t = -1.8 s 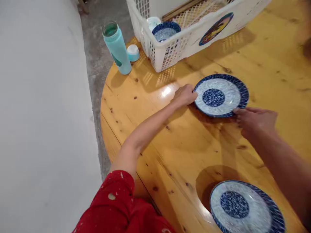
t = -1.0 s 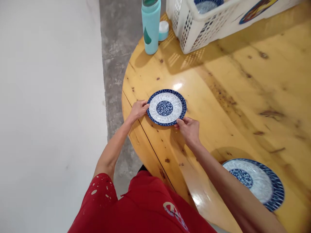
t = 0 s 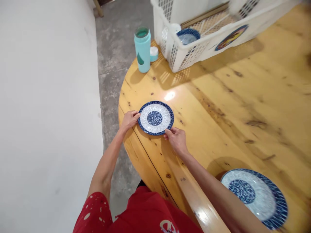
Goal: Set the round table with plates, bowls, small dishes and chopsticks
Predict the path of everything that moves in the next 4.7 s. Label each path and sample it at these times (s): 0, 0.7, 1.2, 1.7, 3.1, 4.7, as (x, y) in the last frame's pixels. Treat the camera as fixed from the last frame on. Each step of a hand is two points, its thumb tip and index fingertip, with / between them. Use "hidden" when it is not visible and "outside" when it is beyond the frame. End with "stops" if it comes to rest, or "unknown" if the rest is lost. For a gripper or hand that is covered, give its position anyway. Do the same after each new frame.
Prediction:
left hand: (140, 114)/(137, 119) (140, 112)/(137, 117) (140, 110)/(139, 114) (134, 114)/(135, 116) (220, 190)/(216, 195) (223, 183)/(219, 191)
right hand: (165, 129)/(165, 132) (165, 128)/(164, 131) (166, 126)/(165, 132) (179, 172)/(174, 173) outside (270, 217)/(266, 221)

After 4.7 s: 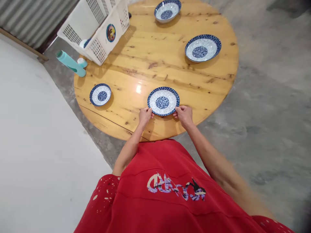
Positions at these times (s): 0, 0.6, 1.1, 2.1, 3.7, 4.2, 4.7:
left hand: (152, 108)/(152, 113) (150, 110)/(151, 115) (149, 109)/(150, 114) (146, 129)/(146, 135) (269, 118)/(267, 121) (310, 60)/(308, 65) (309, 14)/outside
right hand: (175, 108)/(175, 111) (173, 109)/(172, 112) (173, 108)/(171, 111) (190, 135)/(185, 138) unknown

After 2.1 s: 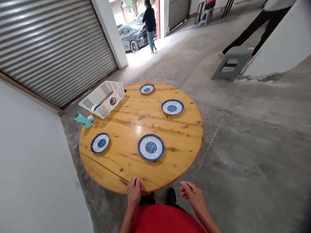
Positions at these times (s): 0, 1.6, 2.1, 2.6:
left hand: (140, 176)/(141, 184) (243, 160)/(246, 163) (243, 115)/(246, 117) (225, 92)/(229, 94)

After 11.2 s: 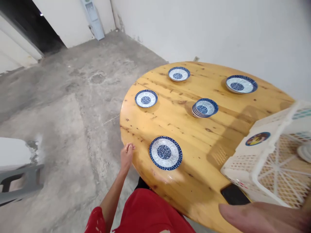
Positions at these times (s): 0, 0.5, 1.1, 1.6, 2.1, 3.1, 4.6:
left hand: (131, 145)/(134, 145) (142, 179)/(143, 176) (144, 213)/(147, 207) (156, 213)/(159, 210) (111, 187)/(114, 184) (112, 166)/(115, 165) (118, 115)/(120, 118)

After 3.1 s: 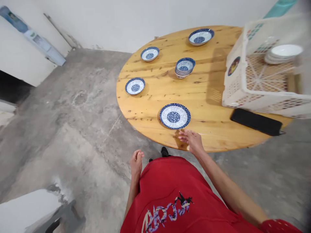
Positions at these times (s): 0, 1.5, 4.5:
left hand: (140, 151)/(142, 151) (120, 112)/(123, 115) (143, 60)/(144, 62)

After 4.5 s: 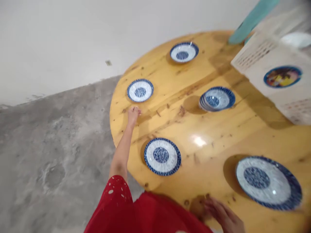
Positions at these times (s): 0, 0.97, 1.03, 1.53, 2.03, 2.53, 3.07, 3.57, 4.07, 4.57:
blue and white patterned plate: (162, 156) (163, 155) (162, 154) (160, 147) (157, 142) (158, 144) (156, 145) (157, 144) (157, 144) (159, 146)
left hand: (136, 107)/(139, 109) (146, 152)/(142, 158) (146, 152)/(142, 158) (146, 145)/(141, 151) (145, 141)/(141, 145) (143, 144)/(140, 149) (143, 147)/(141, 154) unknown
right hand: (211, 201)/(209, 199) (210, 201)/(206, 197) (210, 201)/(206, 198) (227, 208)/(224, 207) (244, 218)/(240, 215) (240, 217)/(234, 213) (234, 210)/(228, 207) (239, 218)/(233, 214) (234, 221)/(232, 220) (305, 218)/(278, 211)

